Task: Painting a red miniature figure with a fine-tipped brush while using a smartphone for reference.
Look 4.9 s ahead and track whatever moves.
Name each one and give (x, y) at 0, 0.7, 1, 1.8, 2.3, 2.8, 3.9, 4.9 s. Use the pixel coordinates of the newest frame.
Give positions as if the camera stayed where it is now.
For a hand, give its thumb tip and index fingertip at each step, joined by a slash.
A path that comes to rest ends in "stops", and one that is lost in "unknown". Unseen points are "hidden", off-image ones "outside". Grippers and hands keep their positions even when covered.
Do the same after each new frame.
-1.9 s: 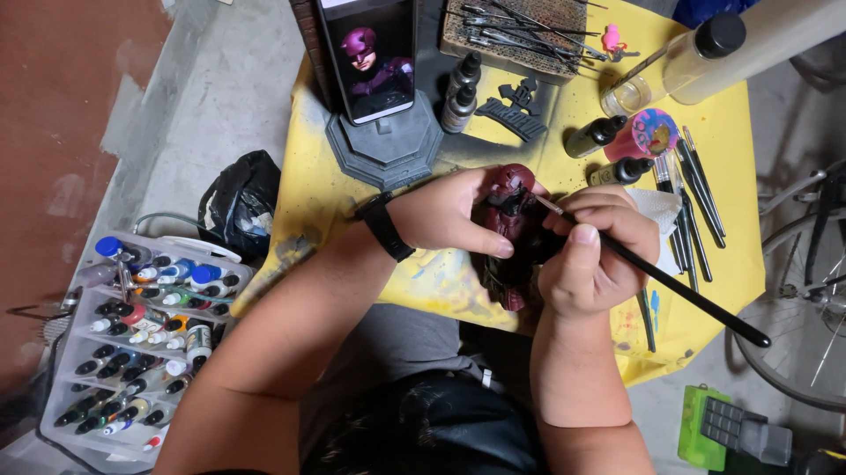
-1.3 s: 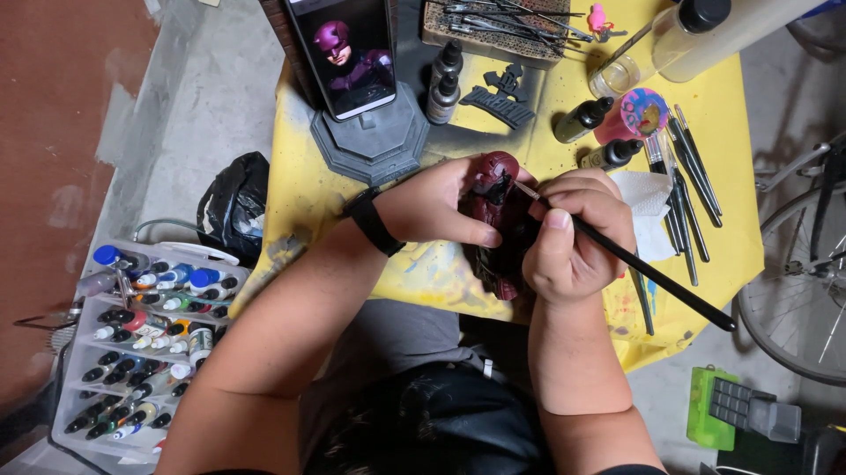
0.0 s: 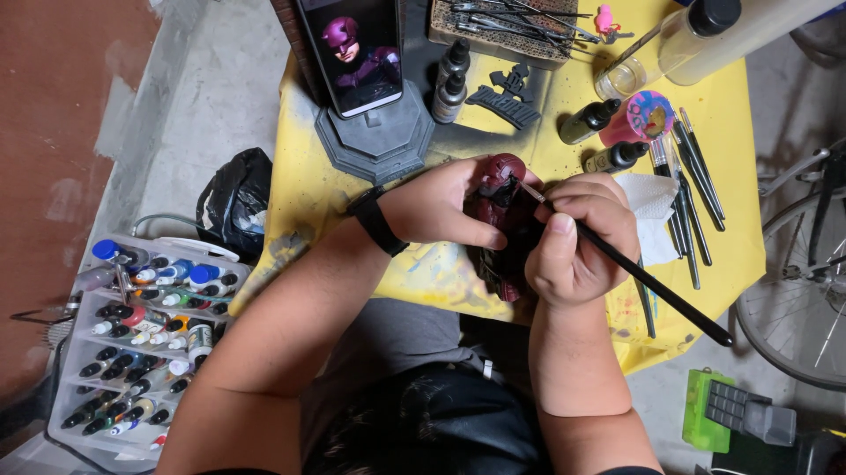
long black fine-tipped paintbrush: (624, 261) (625, 262) (629, 264) (627, 247) (610, 265) (617, 242) (628, 265) (622, 263)
right hand: (557, 212)/(559, 208) (557, 211)/(558, 209) (561, 215)/(563, 210) (588, 216)/(597, 210) (561, 223)/(572, 223) (577, 218)/(596, 209) (560, 223)/(579, 221) (553, 218)/(569, 217)

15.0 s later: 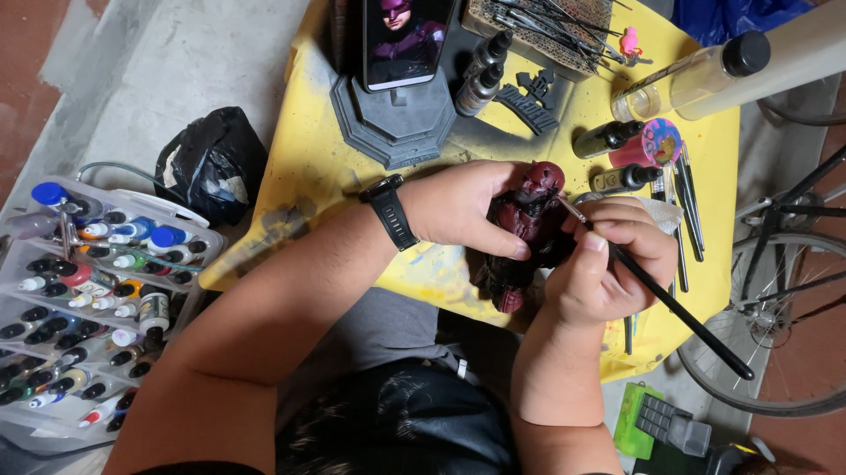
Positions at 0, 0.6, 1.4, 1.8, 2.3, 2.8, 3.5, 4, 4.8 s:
dark red miniature figure: (526, 232) (527, 233) (526, 232) (525, 232) (525, 233) (524, 233) (533, 254) stops
long black fine-tipped paintbrush: (654, 286) (657, 286) (653, 286) (656, 284) (650, 288) (655, 285) (685, 328) (655, 335) (646, 332)
left hand: (532, 256)/(558, 204) (527, 256)/(553, 203) (529, 255)/(555, 203) (528, 254)/(557, 202) (525, 253)/(556, 202) (527, 256)/(555, 203) (528, 274)/(570, 215) stops
right hand: (593, 230)/(604, 233) (597, 229)/(608, 232) (594, 229)/(604, 231) (599, 229)/(608, 231) (588, 232)/(602, 235) (598, 228)/(609, 231) (621, 284)/(631, 281) (587, 274)/(597, 277) (584, 271)/(591, 271)

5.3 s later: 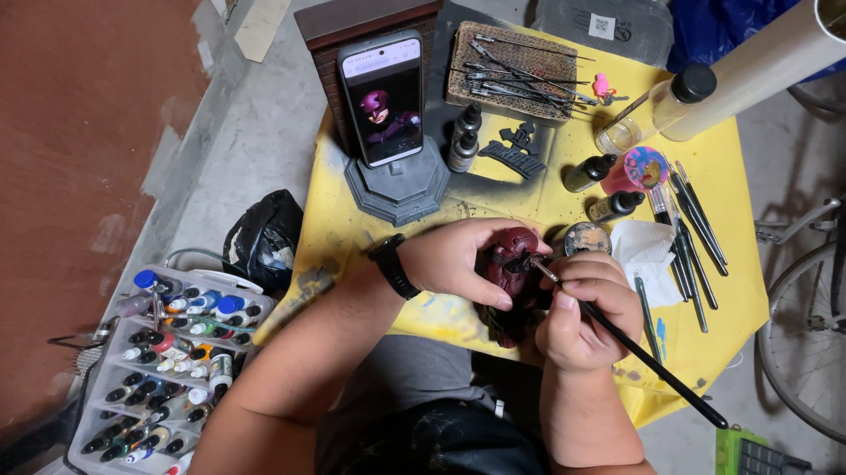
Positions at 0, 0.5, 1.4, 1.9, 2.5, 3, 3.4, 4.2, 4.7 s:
long black fine-tipped paintbrush: (627, 342) (628, 340) (628, 339) (625, 341) (711, 336) (666, 312) (665, 312) (650, 346) (631, 348)
right hand: (562, 289)/(570, 290) (563, 286)/(571, 288) (563, 285)/(572, 287) (559, 288)/(568, 288) (647, 283)/(655, 296) (618, 279)/(617, 283) (621, 278)/(622, 283) (582, 302)/(591, 301) (563, 300)/(575, 295)

